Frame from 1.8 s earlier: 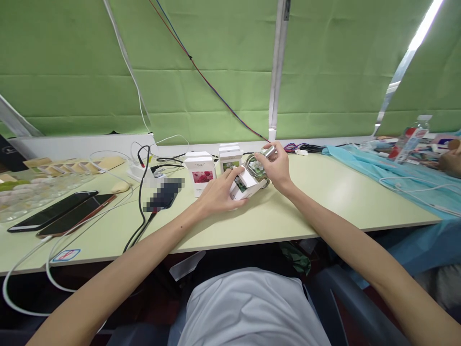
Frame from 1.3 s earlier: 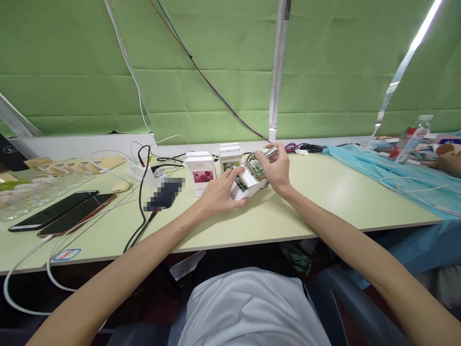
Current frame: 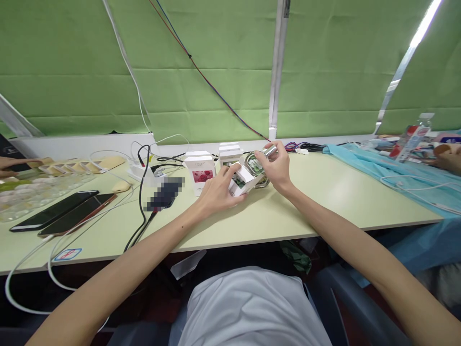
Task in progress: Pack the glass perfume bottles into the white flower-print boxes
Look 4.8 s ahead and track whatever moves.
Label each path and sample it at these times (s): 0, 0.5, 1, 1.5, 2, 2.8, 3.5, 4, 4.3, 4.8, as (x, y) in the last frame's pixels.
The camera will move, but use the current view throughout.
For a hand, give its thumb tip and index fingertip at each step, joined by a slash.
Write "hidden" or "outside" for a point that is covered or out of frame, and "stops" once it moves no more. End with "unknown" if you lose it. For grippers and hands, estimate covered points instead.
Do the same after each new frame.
white box with green flower print: (243, 181) (243, 181) (244, 181) (242, 182) (240, 181) (240, 178) (241, 178) (237, 176) stops
round glass perfume bottle with silver cap: (256, 163) (256, 163) (256, 162) (254, 165) (253, 166) (258, 159) (259, 156) (258, 169) (261, 174) (259, 177)
left hand: (244, 194)/(241, 168) (244, 195)/(241, 168) (245, 194)/(241, 168) (244, 193)/(241, 168) (244, 192)/(240, 165) (245, 189)/(238, 164) (245, 190)/(240, 166) (243, 187)/(239, 162) (242, 185)/(237, 161) (241, 183)/(234, 161)
right hand: (256, 152)/(265, 150) (257, 151)/(267, 150) (257, 150)/(267, 148) (254, 153)/(264, 150) (253, 155)/(263, 152) (262, 146)/(273, 145) (264, 144)/(275, 144) (251, 155)/(249, 157) (251, 162)/(244, 160) (248, 169)/(241, 165)

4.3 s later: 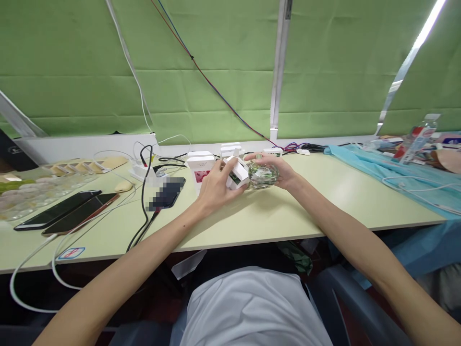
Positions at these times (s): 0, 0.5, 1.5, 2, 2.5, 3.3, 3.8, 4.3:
right hand: (254, 162)/(246, 161) (250, 169)/(243, 165) (249, 175)/(241, 166) stops

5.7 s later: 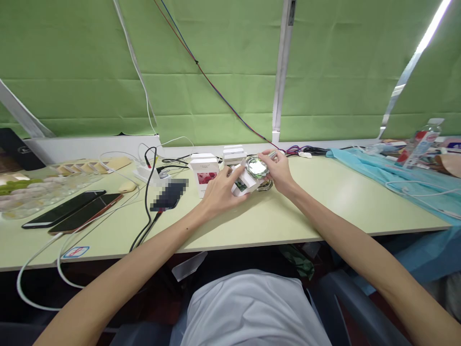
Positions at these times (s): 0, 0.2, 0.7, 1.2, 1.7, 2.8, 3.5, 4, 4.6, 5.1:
right hand: (256, 154)/(263, 155) (257, 153)/(264, 154) (256, 156)/(263, 155) (257, 157)/(263, 156) (253, 161)/(260, 159) (253, 163)/(260, 162) (252, 165)/(260, 163) (253, 163)/(259, 164) (257, 159)/(258, 165) (262, 158)/(258, 165)

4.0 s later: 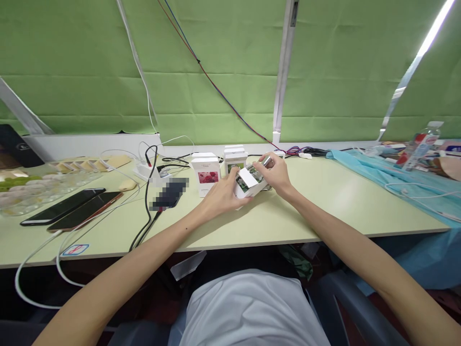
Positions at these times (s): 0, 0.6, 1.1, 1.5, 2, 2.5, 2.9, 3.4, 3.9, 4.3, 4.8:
right hand: (254, 163)/(260, 164) (258, 159)/(259, 165) (262, 158)/(259, 165) (260, 159)/(258, 165) (259, 159)/(257, 164) (259, 159)/(257, 163) (258, 161)/(257, 166) (257, 162)/(257, 169) (256, 165)/(256, 171) (253, 168)/(255, 173) (251, 170)/(252, 173)

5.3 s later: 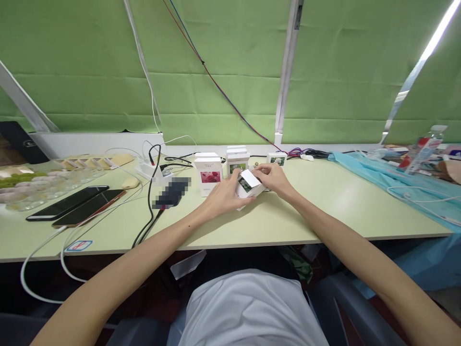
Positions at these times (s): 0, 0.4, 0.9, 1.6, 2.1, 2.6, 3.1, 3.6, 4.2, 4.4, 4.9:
right hand: (252, 172)/(253, 177) (251, 172)/(252, 178) (252, 172)/(253, 178) (254, 174)/(256, 177) (252, 172)/(256, 179) (255, 174)/(256, 180) (253, 175)/(255, 182) (253, 175)/(256, 184) (253, 179)/(256, 186) (253, 178)/(256, 185) (257, 164)/(259, 174)

